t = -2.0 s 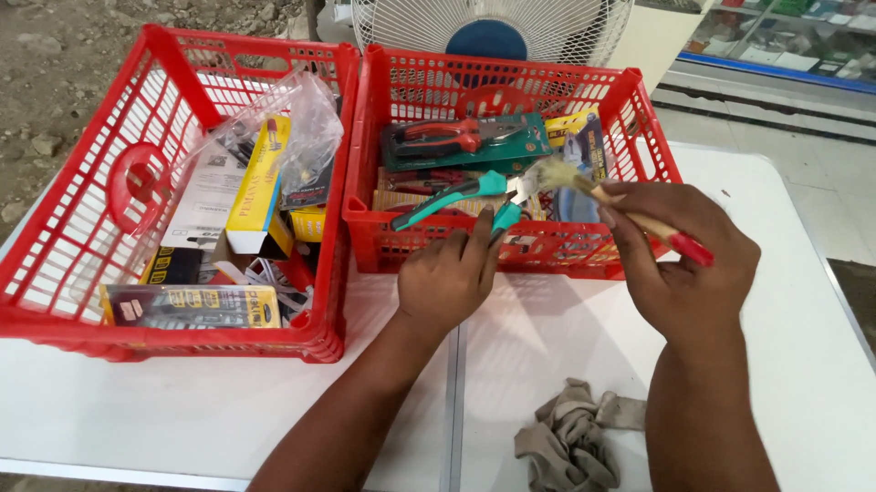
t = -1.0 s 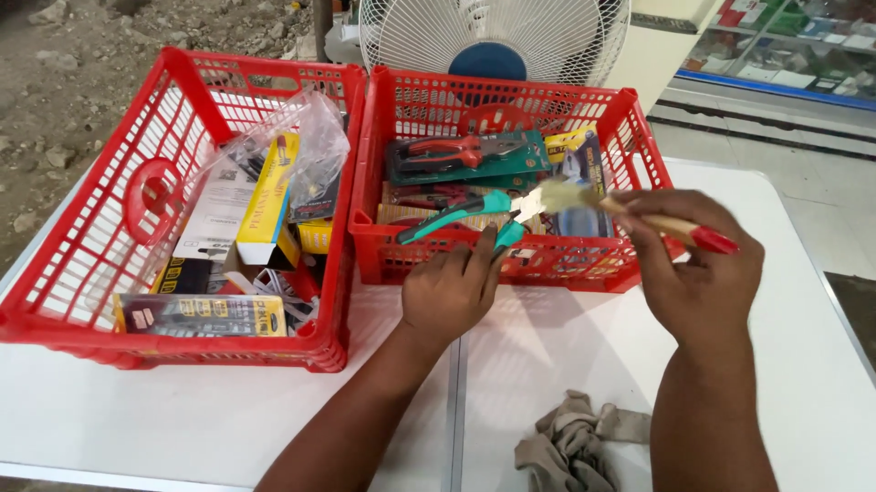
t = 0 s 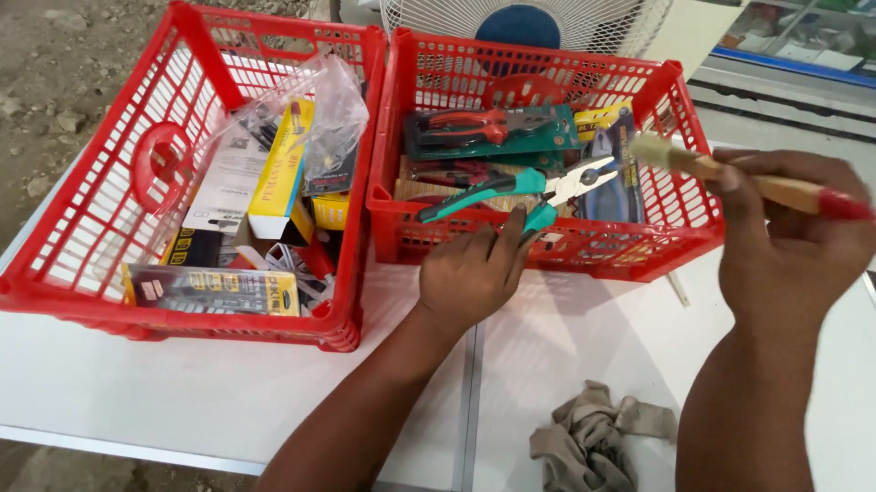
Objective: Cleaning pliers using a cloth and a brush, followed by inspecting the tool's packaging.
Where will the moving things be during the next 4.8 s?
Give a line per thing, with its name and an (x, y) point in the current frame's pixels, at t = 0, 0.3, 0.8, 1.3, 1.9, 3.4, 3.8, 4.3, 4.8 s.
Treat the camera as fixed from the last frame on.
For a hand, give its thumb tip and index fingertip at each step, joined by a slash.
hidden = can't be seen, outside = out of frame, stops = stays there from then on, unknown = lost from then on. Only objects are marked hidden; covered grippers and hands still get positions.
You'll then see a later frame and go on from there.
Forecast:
wooden paintbrush with red tip: (753, 180) (727, 211) (699, 219) (655, 242) (681, 230) (684, 210) (689, 215) (673, 208) (646, 235)
right hand: (722, 168)/(742, 170) (706, 200)/(721, 200) (672, 215)/(681, 212) (646, 252)/(633, 246) (653, 233)/(648, 231) (661, 216)/(664, 205) (668, 218)/(675, 204) (649, 211)/(651, 204) (632, 236)/(637, 222)

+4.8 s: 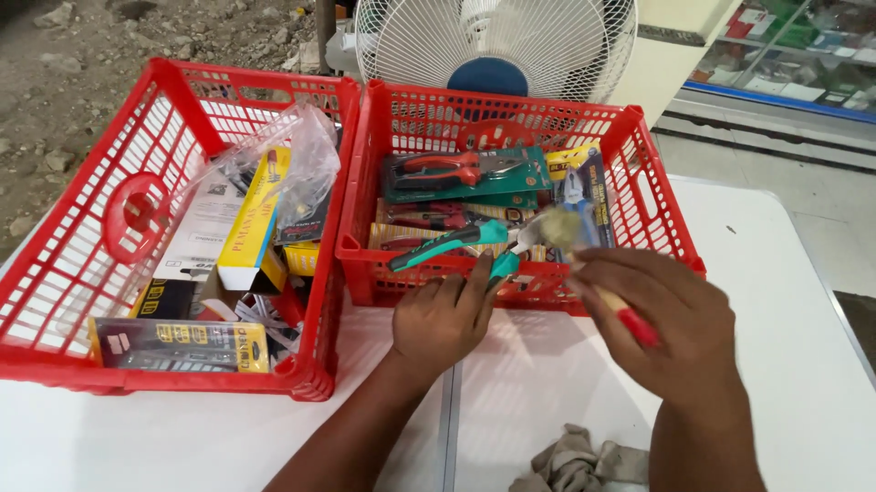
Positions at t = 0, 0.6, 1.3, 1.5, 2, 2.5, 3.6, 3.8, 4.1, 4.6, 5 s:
wooden paintbrush with red tip: (597, 284) (580, 300) (656, 236) (556, 314) (567, 301) (552, 302) (620, 255) (571, 286) (635, 247) (638, 241) (583, 267)
left hand: (504, 284)/(486, 257) (494, 285)/(482, 269) (504, 283)/(487, 256) (493, 285)/(480, 272) (491, 284)/(482, 267) (495, 283)/(478, 279) (503, 281)/(485, 256) stops
right hand: (584, 285)/(588, 272) (573, 303)/(578, 284) (629, 235)/(633, 236) (552, 313)/(555, 295) (562, 300)/(559, 284) (546, 305)/(547, 291) (601, 253)/(610, 251) (555, 291)/(560, 277) (616, 241)/(620, 239) (615, 240)/(621, 239) (574, 271)/(574, 261)

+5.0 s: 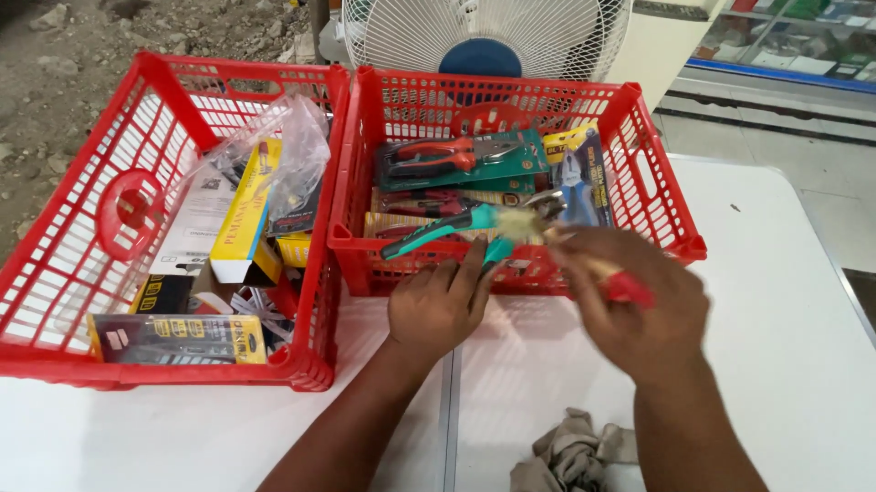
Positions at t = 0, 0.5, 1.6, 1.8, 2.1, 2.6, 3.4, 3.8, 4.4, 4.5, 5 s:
wooden paintbrush with red tip: (575, 253) (601, 235) (623, 234) (550, 294) (656, 228) (679, 216) (595, 258) (587, 274) (572, 312) (677, 285) (520, 324)
right hand: (566, 257)/(566, 247) (588, 233)/(589, 230) (596, 231)/(602, 228) (539, 292)/(541, 279) (626, 211)/(630, 216) (649, 194)/(654, 200) (576, 259)/(581, 256) (568, 264)/(573, 261) (554, 315)/(557, 291) (645, 275)/(644, 261) (528, 340)/(536, 334)

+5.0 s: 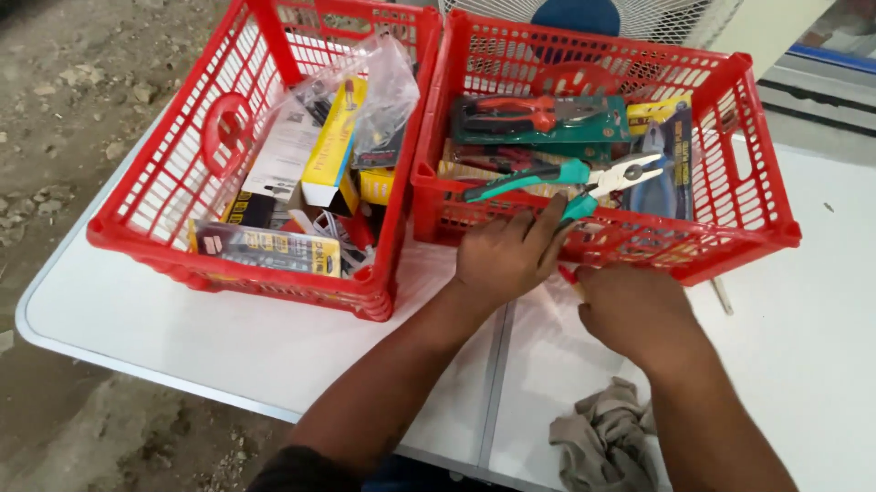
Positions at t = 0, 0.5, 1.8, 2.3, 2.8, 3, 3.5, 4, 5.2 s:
teal-handled pliers: (572, 184) (582, 190) hidden hidden outside (762, 220) (841, 204) (617, 257) (659, 283)
wooden paintbrush with red tip: (580, 290) (582, 334) stops
clear plastic blister shell: (301, 109) (301, 109) hidden (317, 80) (489, 71) (614, 163) (663, 139) (512, 239) (519, 247)
left hand: (562, 231)/(560, 197) (585, 237)/(566, 200) (433, 68)/(440, 82) (310, 92)/(314, 77) (441, 73)/(456, 91) (592, 180)/(577, 191) (607, 269)/(584, 264) (550, 298)/(541, 177) (548, 303)/(547, 221)
right hand: (587, 306)/(595, 303) (663, 279)/(683, 235) unknown

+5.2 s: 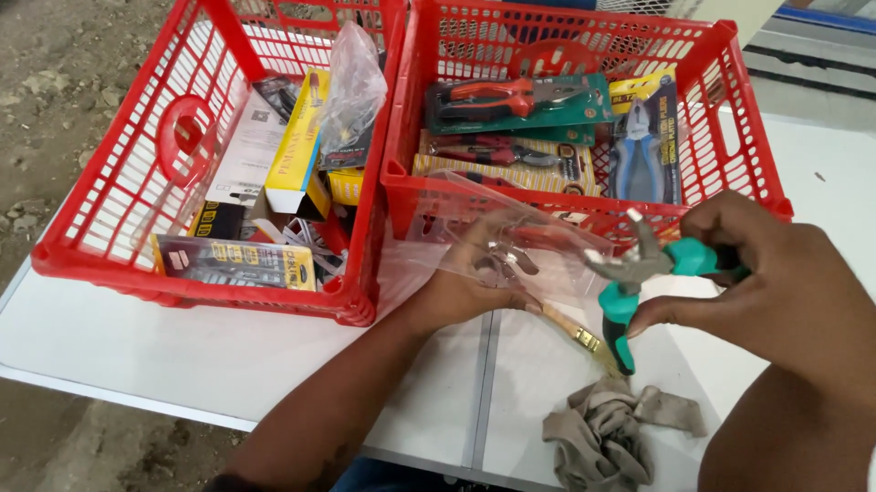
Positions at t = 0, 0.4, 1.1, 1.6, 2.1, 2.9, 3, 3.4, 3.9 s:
teal-handled pliers: (652, 277) (619, 248) (603, 239) (609, 251) (543, 265) (532, 261) (521, 252) (534, 260) (530, 256)
clear plastic blister shell: (504, 246) (502, 240) (509, 242) (520, 250) (519, 258) (520, 255) (515, 249) (526, 259) (524, 254)
left hand: (537, 305)/(532, 218) (537, 313)/(530, 216) (540, 318)/(538, 221) (537, 303)/(534, 217) (551, 323)/(549, 267) (553, 313)/(562, 262) (545, 314)/(534, 225) (545, 322)/(539, 265) (544, 296)/(541, 256)
right hand: (632, 330)/(692, 249) (604, 303)/(659, 218) (558, 293)/(654, 195) (590, 301)/(633, 223) (552, 301)/(557, 229) (543, 296)/(546, 229) (540, 284)/(546, 220) (615, 273)/(619, 217) (660, 276)/(674, 219)

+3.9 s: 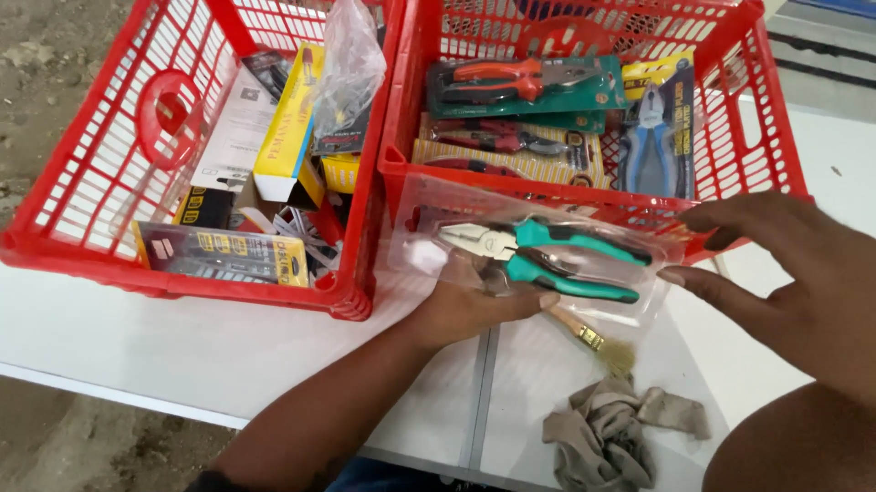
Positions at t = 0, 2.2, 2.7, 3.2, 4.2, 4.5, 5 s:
teal-handled pliers: (537, 254) (565, 314) (513, 317) (516, 317) (530, 327) stops
clear plastic blister shell: (531, 253) (564, 311) (513, 314) (516, 316) (532, 324) stops
white and green printed backing card: (238, 138) hidden hidden (798, 220) (751, 134) (727, 133) (739, 139)
left hand: (551, 298)/(549, 255) (561, 329)/(574, 282) (543, 269)/(550, 280) (519, 253)/(557, 300) (544, 269)/(568, 318) (544, 266)/(571, 315) (538, 266)/(567, 308)

